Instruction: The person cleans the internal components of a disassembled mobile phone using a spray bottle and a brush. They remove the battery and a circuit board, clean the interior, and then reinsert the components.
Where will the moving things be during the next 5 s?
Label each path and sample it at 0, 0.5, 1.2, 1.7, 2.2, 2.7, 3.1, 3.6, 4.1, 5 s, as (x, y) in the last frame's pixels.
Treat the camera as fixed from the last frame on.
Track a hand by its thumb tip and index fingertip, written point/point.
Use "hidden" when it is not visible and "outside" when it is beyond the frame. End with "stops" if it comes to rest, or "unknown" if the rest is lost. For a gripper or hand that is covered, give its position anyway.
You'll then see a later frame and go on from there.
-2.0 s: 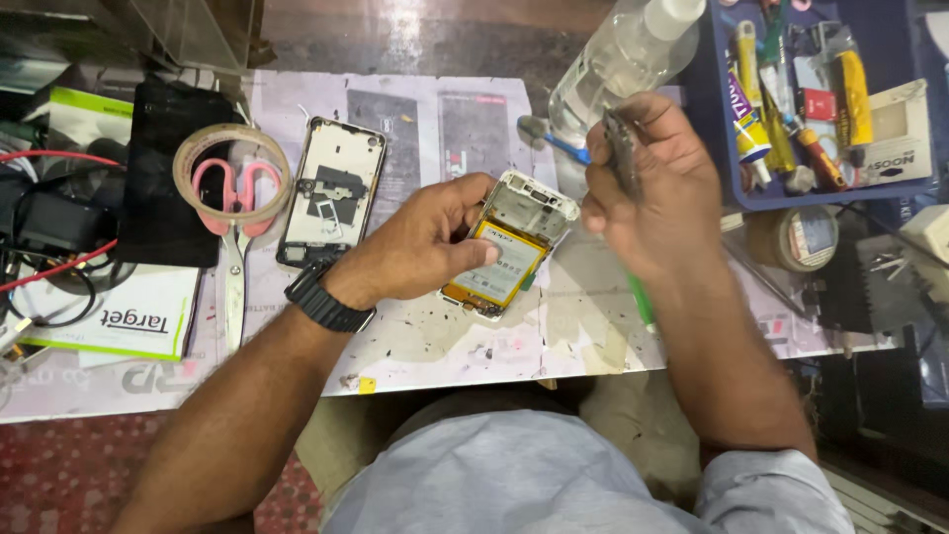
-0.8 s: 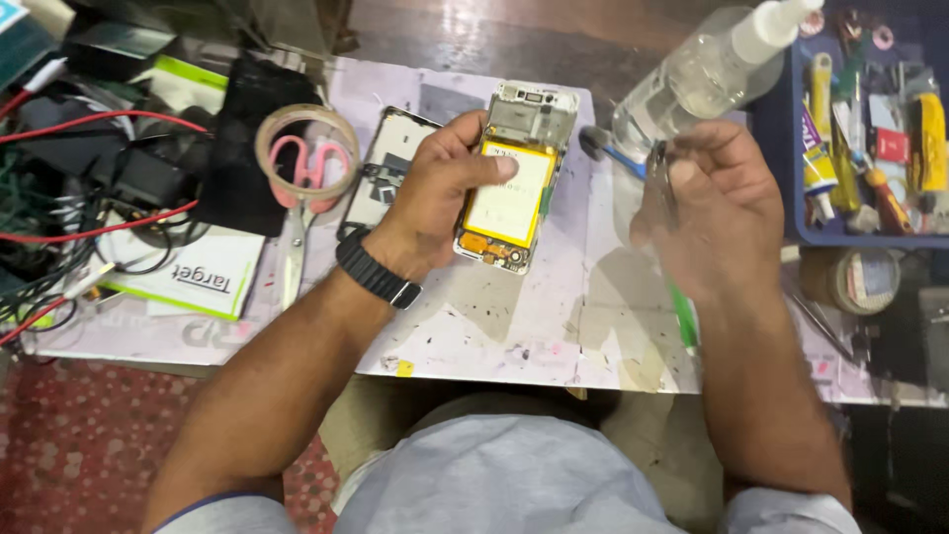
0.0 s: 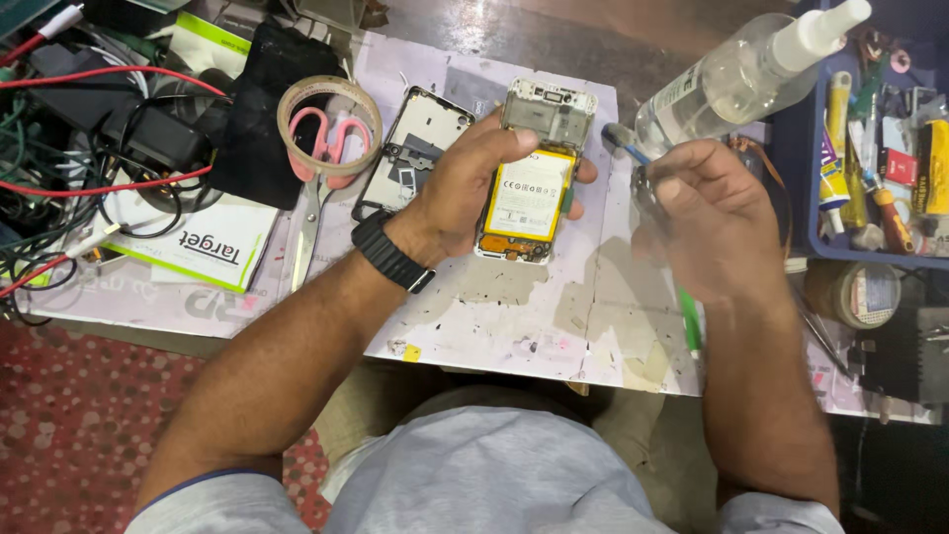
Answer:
opened white phone chassis: (534, 171) (548, 198) (551, 215) (540, 187) (535, 184) (535, 183) (533, 179) (536, 184) stops
yellow-edged phone battery: (528, 194) (537, 225) (538, 237) (531, 212) (529, 206) (528, 205) (526, 202) (530, 208) stops
small circuit board: (648, 197) (652, 200) (660, 199) (605, 216) (596, 212) (595, 211) (606, 200) (596, 220) (590, 220) (580, 237)
left hand: (529, 134)/(574, 125) (552, 184)/(595, 161) (553, 204)/(600, 179) (573, 197)/(574, 156) (563, 203)/(566, 152) (565, 203)/(564, 148) (561, 165)/(564, 139) (569, 203)/(575, 143) (565, 213)/(573, 151) (562, 212)/(571, 159)
right hand: (669, 184)/(665, 166) (673, 180)/(668, 169) (682, 178)/(676, 166) (633, 199)/(630, 187) (627, 200)/(622, 186) (615, 220)/(621, 179) (625, 213)/(632, 171) (609, 220)/(614, 218) (603, 220)/(608, 224) (604, 228)/(602, 230)

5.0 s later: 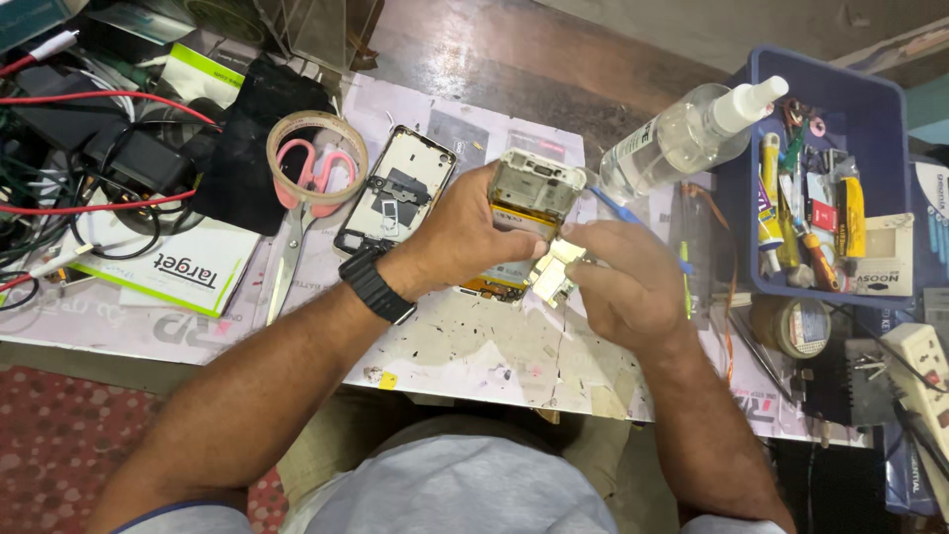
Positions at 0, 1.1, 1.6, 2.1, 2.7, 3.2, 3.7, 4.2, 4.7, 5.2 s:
opened white phone chassis: (520, 225) (514, 219) (499, 197) (515, 215) (521, 233) (521, 245) stops
yellow-edged phone battery: (513, 249) (508, 239) (496, 214) (511, 236) (519, 254) (523, 263) (524, 269) (521, 267) stops
small circuit board: (556, 271) (578, 273) (555, 274) (558, 283) stops
left hand: (539, 248)/(547, 200) (515, 223)/(546, 177) (470, 118)/(541, 150) (501, 162)/(551, 174) (517, 188)/(563, 190) (519, 201)/(562, 204) (520, 202)/(560, 210) (522, 202)/(557, 212) (518, 197)/(558, 217) (516, 196)/(556, 214)
right hand: (577, 264)/(577, 266) (608, 279)/(600, 262) (579, 273)/(568, 252) (533, 250)/(554, 248) (537, 253)/(553, 250) (540, 261)/(560, 271) (542, 263)/(560, 275) (541, 266)/(561, 275) stops

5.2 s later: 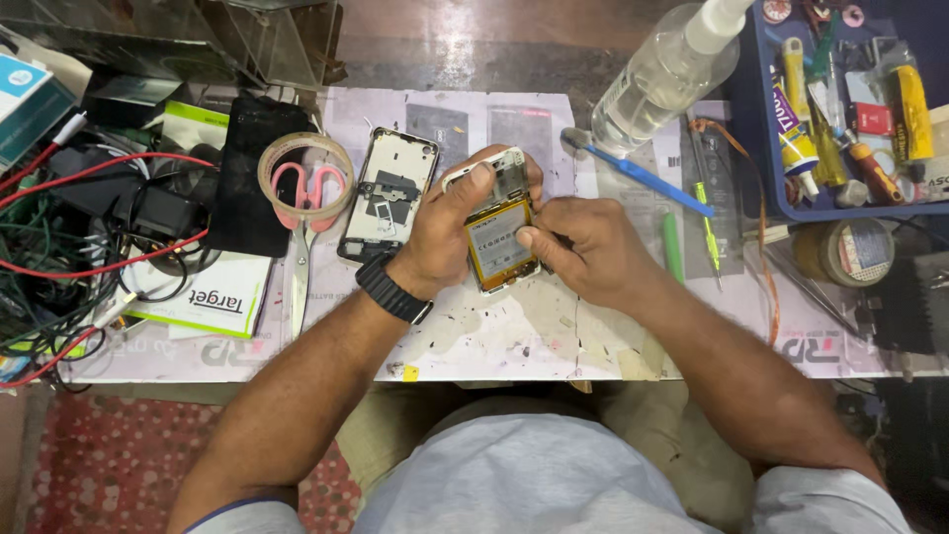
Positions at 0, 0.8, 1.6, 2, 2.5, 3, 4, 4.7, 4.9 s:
opened white phone chassis: (497, 220) (502, 225) (480, 201) (486, 211) (483, 210) (484, 212) (476, 203) (332, 128) (158, 115)
yellow-edged phone battery: (501, 242) (513, 247) (496, 247) (595, 157) (610, 157) (602, 161) (570, 161) (687, 180) (596, 188)
left hand: (476, 169)/(532, 179) (487, 174)/(539, 181) (445, 133)/(508, 152) (442, 130)/(517, 157) (426, 116)/(515, 146) (431, 117)/(518, 150) (420, 110)/(512, 143) (163, 60)/(309, 46) outside/(42, 13)
right hand: (523, 238)/(551, 246) (527, 244)/(561, 258) (531, 255)/(557, 268) (647, 174)/(652, 202) (651, 171)/(661, 181) (645, 172)/(663, 177) (628, 170)/(655, 152) (729, 104)/(669, 111) (624, 137)/(607, 113)

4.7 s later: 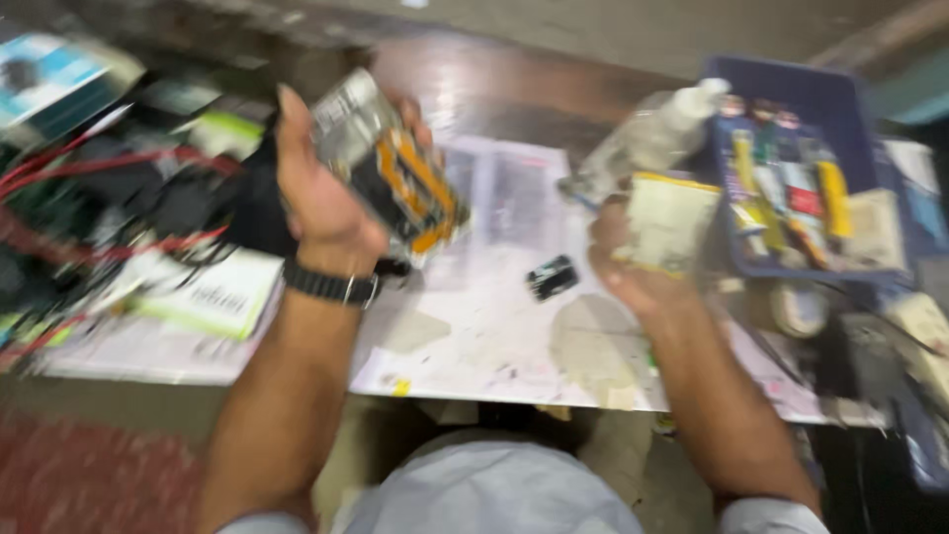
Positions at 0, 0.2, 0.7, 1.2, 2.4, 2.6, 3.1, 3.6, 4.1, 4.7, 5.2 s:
opened white phone chassis: (389, 166) (254, 138) (356, 147) (407, 177) (521, 211) (512, 210) (505, 239) (503, 242) (514, 229) stops
yellow-edged phone battery: (667, 223) (609, 223) (498, 223) (478, 264) stops
small circuit board: (552, 277) (552, 277) (552, 277) (552, 277) (552, 277) (552, 277) (550, 299) (574, 282) (565, 270) stops
left hand: (272, 98)/(383, 105) (69, 107)/(195, 53) (212, 71)/(343, 60) (313, 74)/(421, 98) (518, 234)/(533, 190) (505, 227)/(520, 190) (510, 233)/(521, 195) (506, 231)/(533, 192) (513, 229)/(529, 194) (515, 228)/(534, 205) (513, 225)/(530, 202)
right hand: (683, 188)/(640, 189) (606, 204)/(592, 185) (535, 218)/(537, 193) (518, 217)/(524, 211) (590, 256)/(598, 233) (591, 300)/(581, 275) (570, 313)/(558, 280) (592, 293)/(596, 262) (587, 259)/(588, 267) stops

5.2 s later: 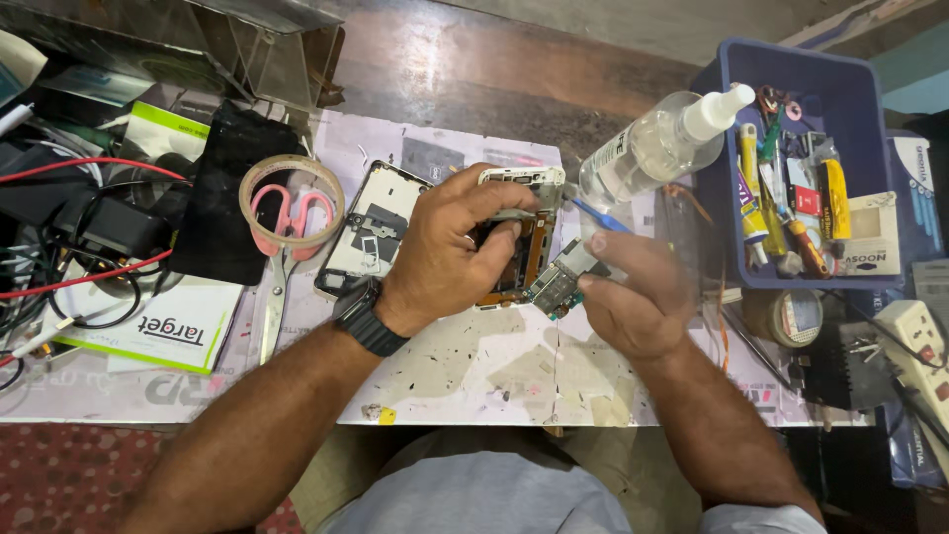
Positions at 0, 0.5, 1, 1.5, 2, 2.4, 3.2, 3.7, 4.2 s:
opened white phone chassis: (515, 237) (511, 242) (485, 208) (491, 227) (500, 228) (585, 157) (619, 141) (517, 249) (492, 245)
small circuit board: (568, 277) (567, 281) (525, 302) (535, 298) stops
blue toothbrush: (609, 223) (609, 223) (609, 223) (625, 226) (793, 183) (728, 193) (717, 184) (664, 235) (582, 254)
left hand: (509, 227)/(530, 202) (501, 225)/(523, 198) (495, 190)/(505, 164) (501, 203)/(517, 179) (518, 205)/(533, 190) (676, 86)/(620, 94) (759, 74)/(681, 63) (530, 218)/(549, 174) (499, 224)/(500, 154)
right hand: (587, 263)/(591, 280) (590, 263)/(589, 276) (544, 301)/(545, 295) (633, 240)/(632, 221) (764, 205)/(801, 168) (706, 220)/(740, 157) (681, 213)/(738, 146) (653, 267)/(670, 208) (605, 288)/(594, 255)

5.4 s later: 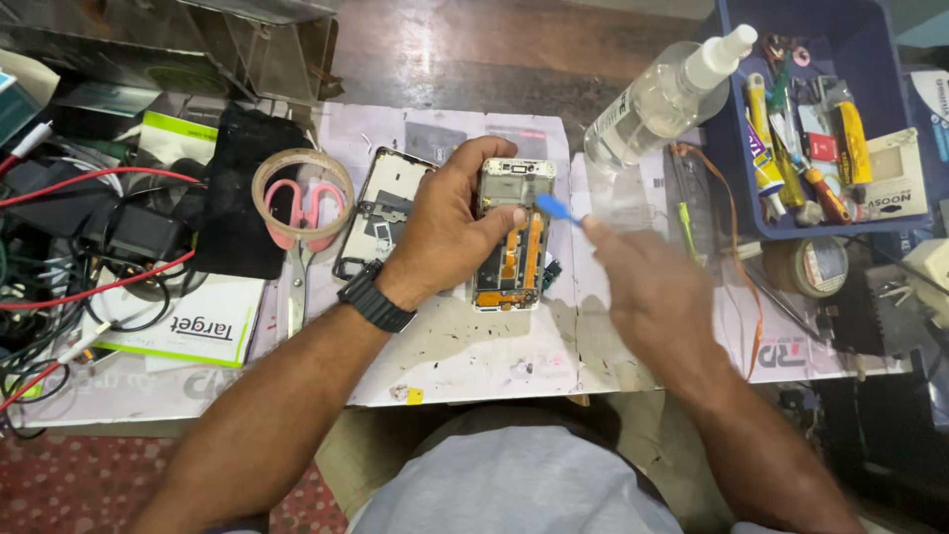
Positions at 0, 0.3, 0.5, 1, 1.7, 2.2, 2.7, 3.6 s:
blue toothbrush: (580, 223) (572, 223) (571, 227) (576, 224) (581, 220) (581, 226) (576, 230) (599, 223)
right hand: (609, 255)/(587, 221) (607, 257)/(582, 225) (609, 255)/(581, 226) (610, 260)/(586, 226) (601, 256)/(591, 226) (612, 254)/(593, 230) (606, 265)/(585, 228) (620, 253)/(613, 223)

